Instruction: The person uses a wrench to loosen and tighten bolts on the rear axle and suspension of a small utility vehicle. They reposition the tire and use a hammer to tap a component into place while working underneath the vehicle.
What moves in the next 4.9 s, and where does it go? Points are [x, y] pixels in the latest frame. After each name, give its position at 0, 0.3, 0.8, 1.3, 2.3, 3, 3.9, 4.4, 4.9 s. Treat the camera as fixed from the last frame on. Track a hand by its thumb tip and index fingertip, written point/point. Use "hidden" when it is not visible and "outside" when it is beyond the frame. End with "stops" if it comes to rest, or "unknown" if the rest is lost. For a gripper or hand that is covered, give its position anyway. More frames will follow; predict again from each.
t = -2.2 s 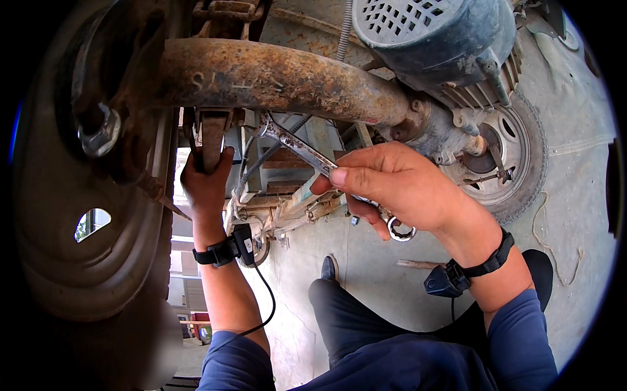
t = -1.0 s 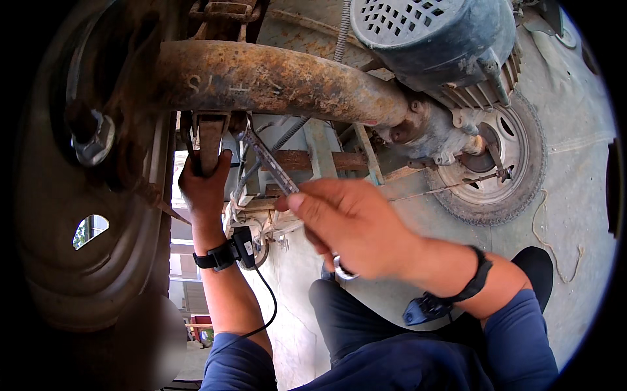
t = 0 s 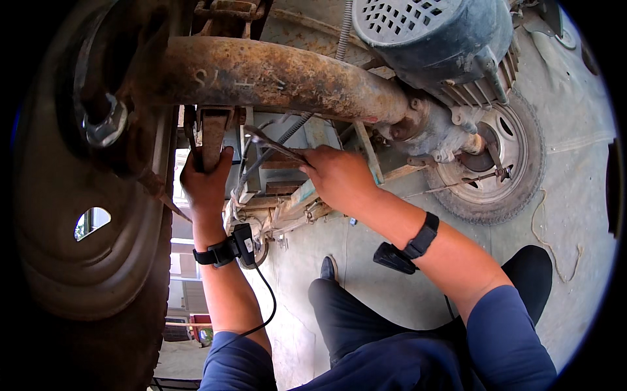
silver combination wrench: [292, 155] [320, 185] [332, 163] [335, 149] [259, 147] [338, 174] [326, 163] [305, 177] [257, 154]
right hand: [304, 169]/[304, 161] [328, 203]/[315, 206] [344, 167]/[327, 186] [340, 149]/[332, 178] [260, 164]/[266, 160] [348, 188]/[347, 208] [322, 166]/[316, 182] [309, 190]/[320, 218] [259, 176]/[262, 172]

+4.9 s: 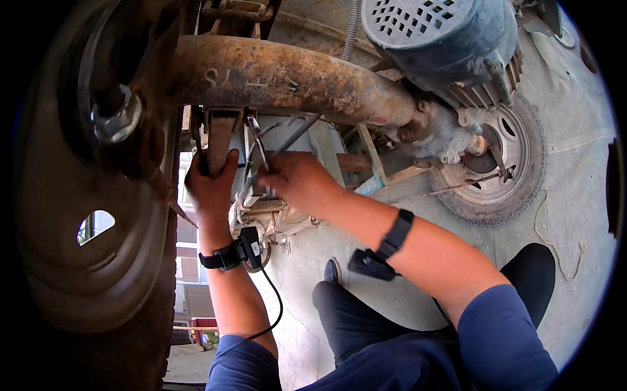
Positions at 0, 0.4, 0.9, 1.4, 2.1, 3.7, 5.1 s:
silver combination wrench: [264, 156] [314, 171] [342, 173] [339, 174] [321, 178] [319, 170] [294, 110]
dark open-ended wrench: [199, 147] [201, 147] [201, 145] [200, 146] [198, 148] [205, 147] [214, 188]
left hand: [233, 154]/[220, 156] [234, 153]/[222, 155] [234, 152]/[220, 154] [233, 152]/[219, 155] [232, 153]/[218, 155] [236, 153]/[221, 154] [220, 201]/[217, 189]
right hand: [265, 178]/[268, 174] [314, 193]/[313, 182] [351, 186]/[352, 205] [351, 186]/[356, 209] [327, 186]/[320, 199] [316, 186]/[307, 170] [257, 118]/[260, 131]

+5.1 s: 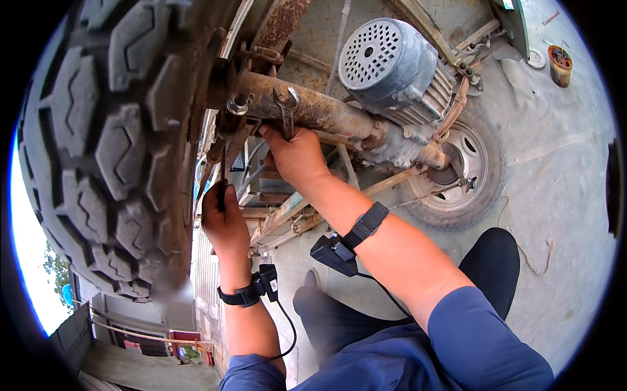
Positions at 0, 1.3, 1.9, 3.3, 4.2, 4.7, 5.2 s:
dark open-ended wrench: [222, 181] hidden hidden [308, 199] hidden hidden hidden
left hand: [227, 191]/[224, 183] [254, 205]/[250, 188] [314, 210]/[307, 190] [248, 168]/[238, 166] [254, 167]/[246, 163] [260, 172]/[252, 167] [262, 174]/[253, 167]
right hand: [263, 130]/[263, 141] [296, 133]/[290, 133] [304, 123]/[297, 124] [277, 119]/[269, 125] [294, 153]/[288, 156] stops

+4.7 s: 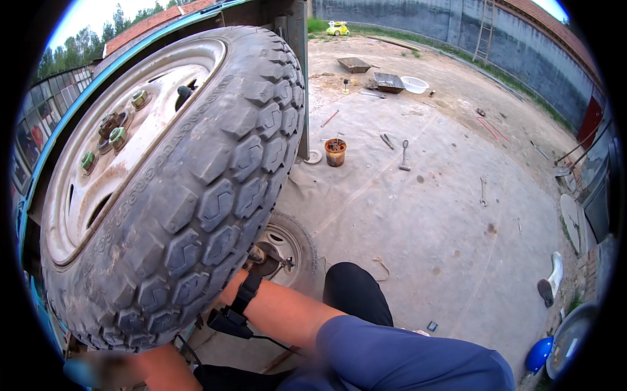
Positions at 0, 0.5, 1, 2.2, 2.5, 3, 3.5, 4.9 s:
dark open-ended wrench: hidden hidden hidden [210, 273] [206, 268] [208, 267] [218, 254] [204, 268]
left hand: [127, 280]/[119, 274] [130, 282]/[121, 274] [133, 253]/[123, 244] [122, 269]/[130, 263] [97, 244]/[118, 259] [97, 246]/[118, 255] [215, 330]/[215, 326] [259, 373]/[255, 371]
right hand: [171, 249]/[163, 254] [168, 247]/[160, 252] [165, 224]/[156, 228] [168, 197]/[156, 204] [165, 195]/[153, 201] [168, 195]/[154, 203] [162, 190]/[155, 204] [166, 198]/[155, 202]

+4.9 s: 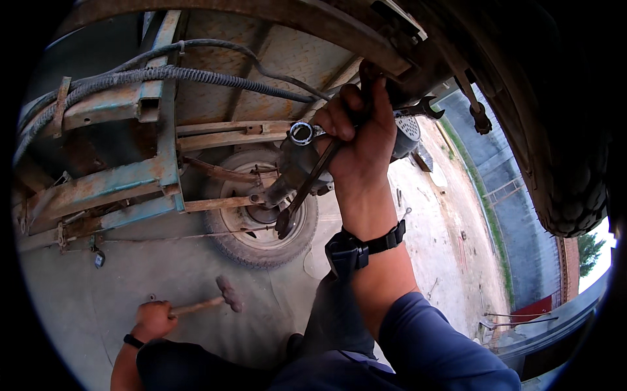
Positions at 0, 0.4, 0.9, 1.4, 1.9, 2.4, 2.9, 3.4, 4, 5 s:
silver combination wrench: [364, 117] [365, 120] [371, 118] [371, 118] [371, 116] [366, 119] [369, 114] [382, 112] [360, 144] [247, 229]
dark open-ended wrench: [315, 174] [321, 183] [340, 186] [320, 198] [317, 198] [325, 194] [318, 196] [320, 190] [327, 221] [267, 280]
wooden-handled hammer: [201, 305] [160, 263] [295, 207] [298, 158] [302, 157] [286, 171] [263, 160] [257, 160] [224, 262] [166, 286]
left hand: [173, 319]/[168, 314] [144, 295]/[134, 290] [216, 240]/[169, 205] [237, 199]/[195, 172] [242, 196]/[194, 172] [236, 229]/[217, 232] [213, 218]/[197, 234] [210, 224]/[193, 235] [199, 279]/[184, 268] [193, 279]/[187, 268]
right hand: [384, 82]/[365, 67] [379, 81]/[363, 68] [380, 87]/[362, 72] [377, 94]/[361, 70] [377, 92]/[366, 76] [377, 79]/[347, 64] [376, 77]/[362, 70] [376, 74]/[358, 67] [336, 128]/[320, 126] [235, 234]/[234, 247]

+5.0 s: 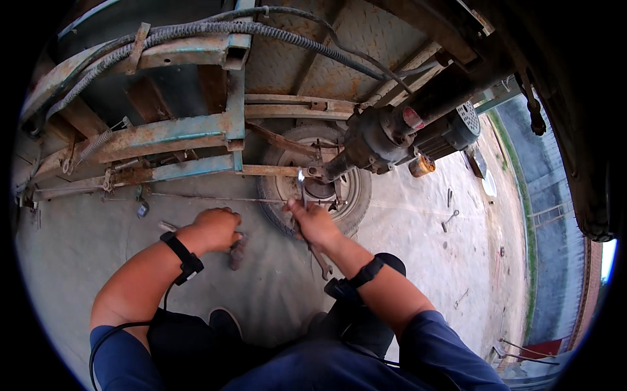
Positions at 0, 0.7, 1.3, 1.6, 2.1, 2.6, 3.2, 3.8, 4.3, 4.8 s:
silver combination wrench: [303, 198] [332, 175] [385, 182] [407, 174] [439, 138] [444, 139] [423, 150] [409, 123] [442, 125] [437, 139]
dark open-ended wrench: [313, 249] [286, 281] hidden hidden hidden hidden hidden hidden hidden hidden
left hand: [238, 239]/[234, 228] [345, 179]/[346, 183] [401, 156]/[403, 176] [420, 135]/[428, 157] [447, 115]/[445, 125] [455, 123]/[446, 129] [442, 96]/[439, 123] [427, 113]/[431, 121] [461, 103]/[463, 103] [457, 103]/[459, 111]
right hand: [290, 201]/[286, 214] [341, 196]/[348, 156] [473, 98]/[487, 53] [478, 89]/[473, 49] [482, 96]/[468, 46] [485, 95]/[470, 43] [484, 89]/[466, 38] [482, 90]/[467, 40] [481, 86]/[462, 36] [482, 87]/[466, 39]

